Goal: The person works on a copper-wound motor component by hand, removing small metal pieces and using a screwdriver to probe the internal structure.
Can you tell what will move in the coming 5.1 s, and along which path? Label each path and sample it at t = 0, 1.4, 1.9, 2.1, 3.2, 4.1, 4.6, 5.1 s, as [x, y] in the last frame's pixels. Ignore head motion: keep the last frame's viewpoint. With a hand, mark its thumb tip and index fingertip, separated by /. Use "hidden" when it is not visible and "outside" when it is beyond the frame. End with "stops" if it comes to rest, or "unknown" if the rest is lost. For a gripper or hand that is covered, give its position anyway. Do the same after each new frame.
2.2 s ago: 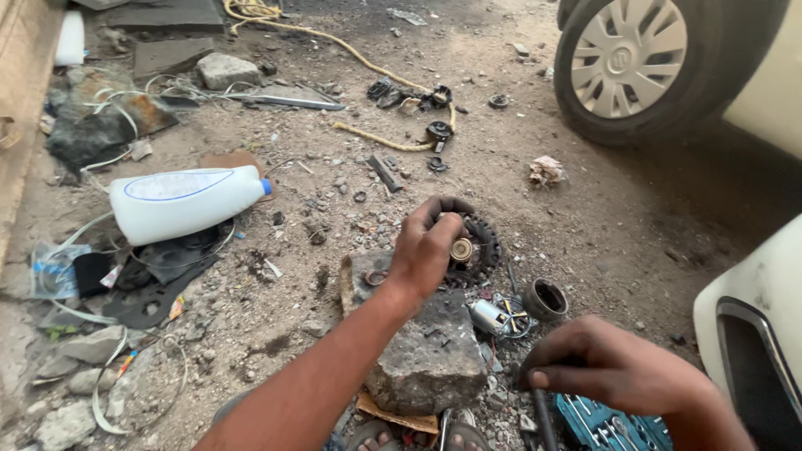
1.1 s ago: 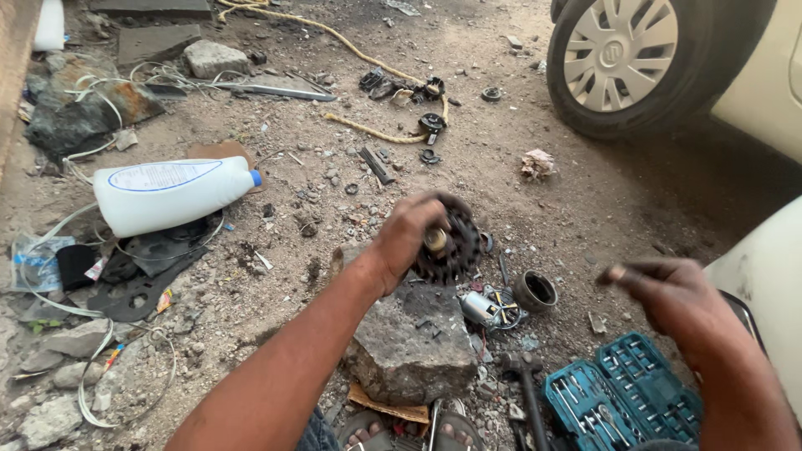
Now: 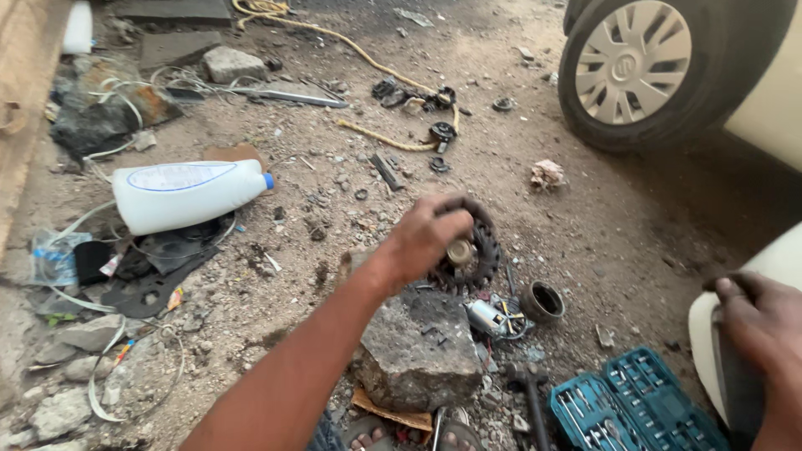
copper-wound motor armature: [465, 251] [475, 249] [460, 251] [449, 233] [460, 247] [461, 266] [438, 221] [442, 215]
left hand: [468, 222]/[483, 228] [471, 216]/[490, 216] [460, 218]/[471, 220] [443, 202]/[453, 203] [464, 214]/[471, 219] [472, 241]/[480, 246] [430, 192]/[434, 200] [428, 185]/[438, 179]
right hand: [715, 290]/[712, 285] [507, 376]/[507, 383] [688, 272]/[669, 278] [671, 382]/[648, 383] [761, 257]/[753, 270] [793, 282]/[781, 291] [770, 292]/[759, 290] [742, 290]/[729, 282]

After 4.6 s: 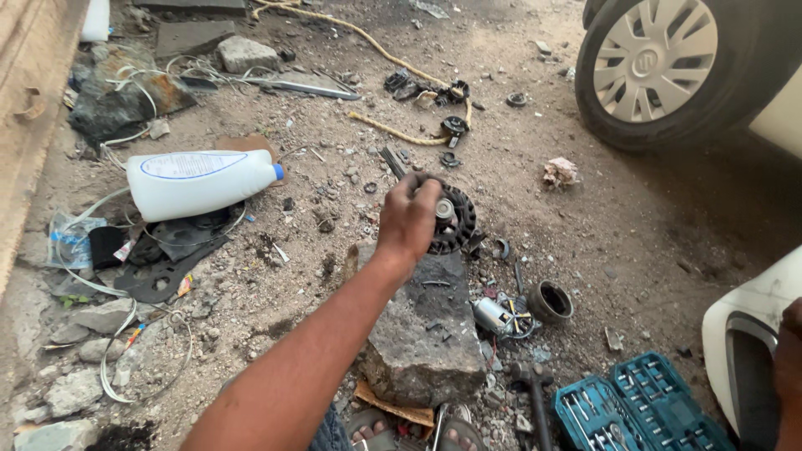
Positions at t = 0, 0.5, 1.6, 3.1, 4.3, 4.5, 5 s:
copper-wound motor armature: [445, 217] [448, 210] [477, 234] [485, 282] [505, 279] stops
left hand: [437, 187]/[441, 195] [435, 181]/[445, 174] [466, 213]/[477, 194] [490, 257]/[519, 252] [505, 256]/[519, 246] [505, 261]/[521, 247] [500, 252]/[523, 240]
right hand: [784, 296]/[773, 294] [755, 294]/[742, 285] [516, 306]/[508, 305] [644, 262]/[643, 255] [531, 302]/[543, 267] [532, 306]/[545, 268] [537, 312]/[542, 269]

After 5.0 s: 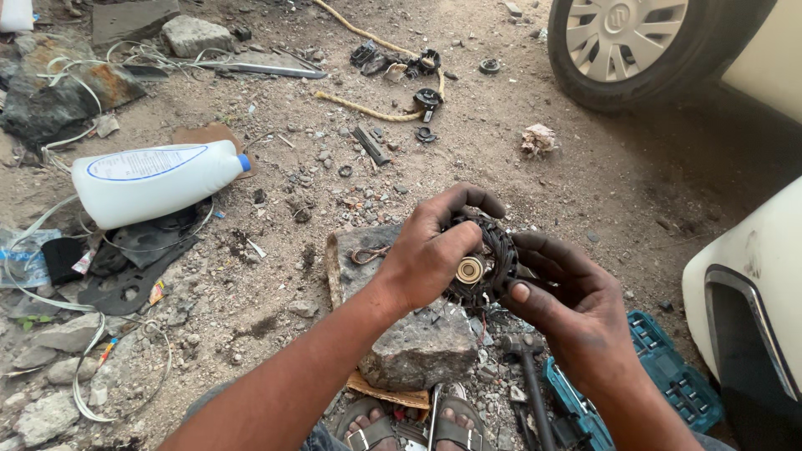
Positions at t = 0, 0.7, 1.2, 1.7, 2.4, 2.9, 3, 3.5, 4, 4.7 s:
copper-wound motor armature: [477, 261] [486, 263] [498, 264] [497, 261] [507, 266] [504, 284] [504, 290] [507, 297] [500, 280] [479, 262]
left hand: [474, 232]/[497, 216] [483, 237]/[504, 225] [491, 278]/[516, 205] [485, 304]/[526, 191] [497, 300]/[538, 193] [495, 236]/[487, 261] [503, 241]/[498, 265] [530, 292]/[530, 261] [524, 277]/[516, 251] [439, 212]/[474, 228]
right hand: [515, 293]/[520, 245] [531, 284]/[524, 242] [534, 285]/[532, 240] [531, 289]/[533, 237] [547, 278]/[539, 249] [546, 279]/[532, 255] [548, 274]/[527, 251] [548, 270]/[521, 251] [551, 260]/[536, 231] [519, 287]/[515, 251]

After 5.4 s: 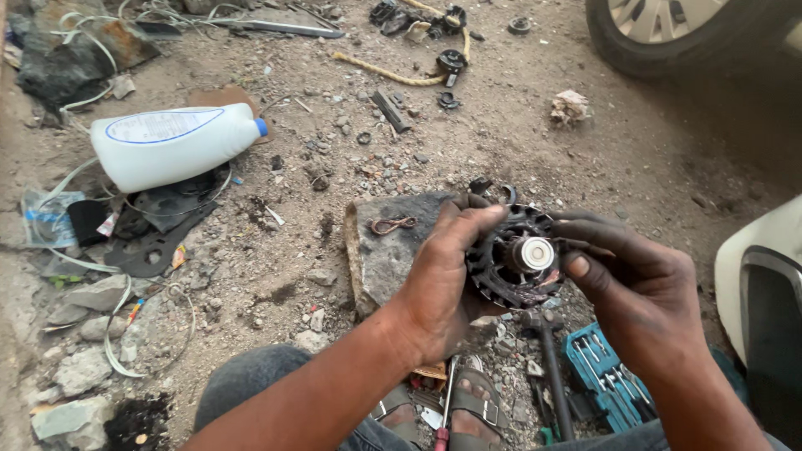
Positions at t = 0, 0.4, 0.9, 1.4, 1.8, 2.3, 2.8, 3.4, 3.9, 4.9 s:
copper-wound motor armature: [516, 256] [521, 261] [521, 255] [518, 245] [531, 256] [523, 248] [513, 244] [506, 242] [506, 268] [521, 257]
left hand: [497, 209]/[495, 217] [515, 224]/[516, 227] [514, 221]/[519, 226] [493, 212]/[507, 211] [513, 222]/[526, 227] [482, 208]/[512, 214] [467, 207]/[504, 214] [462, 203]/[517, 215] [468, 215]/[523, 246] [473, 227]/[518, 267]
right hand: [570, 265]/[562, 231] [568, 256]/[562, 217] [552, 314]/[548, 289] [542, 300]/[542, 273] [544, 282]/[550, 264] [591, 273]/[610, 249] [535, 305]/[554, 270] [574, 275]/[575, 262] [563, 273]/[571, 258] [578, 259]/[596, 234]

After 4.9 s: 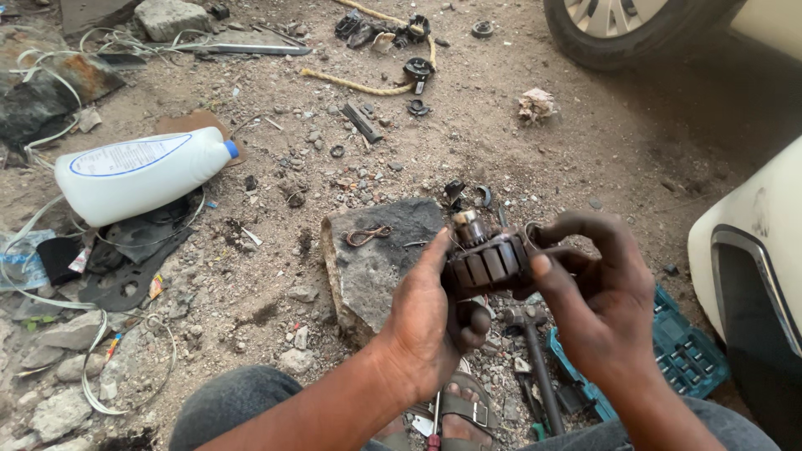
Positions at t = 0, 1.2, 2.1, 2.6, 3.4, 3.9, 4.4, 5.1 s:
copper-wound motor armature: [486, 261] [485, 240] [504, 249] [494, 236] [495, 238] [489, 237] [485, 234] [489, 240]
left hand: [439, 235]/[486, 270] [448, 236]/[455, 185] [466, 255]/[468, 186] [466, 249]/[456, 178] [468, 251]/[455, 176] [461, 241]/[458, 183] [453, 233]/[449, 185] [468, 252]/[457, 185]
right hand: [539, 259]/[555, 232] [534, 286]/[558, 251] [556, 296]/[564, 241] [544, 285]/[553, 233] [536, 281]/[556, 254] [536, 286]/[554, 259] [536, 285]/[555, 262] [532, 285]/[546, 232]

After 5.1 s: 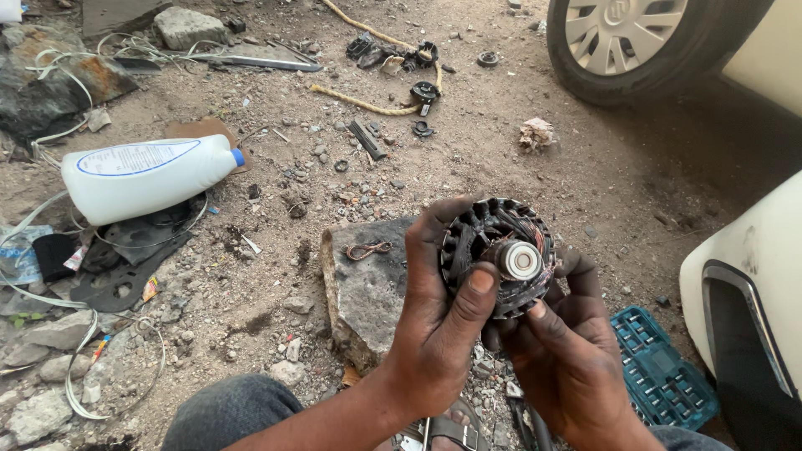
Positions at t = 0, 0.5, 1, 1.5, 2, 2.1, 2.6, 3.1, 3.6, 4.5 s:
copper-wound motor armature: [499, 258] [505, 260] [484, 266] [504, 261] [523, 276] [524, 274] [508, 283] [469, 265] [463, 271] [440, 232]
red-handled screwdriver: [426, 436] [426, 436] [426, 436] [426, 436] [426, 436] [426, 436] [426, 436] [426, 436] [494, 398] [585, 346]
left hand: [483, 268]/[471, 203] [485, 265]/[474, 200] [442, 241]/[502, 273] [458, 231]/[513, 272] [481, 247]/[505, 279] [482, 251]/[498, 278] [497, 264]/[486, 244] [467, 235]/[472, 228] [455, 258]/[467, 236] [453, 249]/[457, 202]
right hand: [538, 305]/[551, 254] [542, 313]/[556, 261] [506, 312]/[528, 268] [517, 283]/[533, 235] [545, 268]/[550, 235] [545, 268]/[550, 235] [533, 279]/[544, 246] [487, 376]/[478, 362] [475, 382]/[465, 366] [669, 354]/[666, 359]

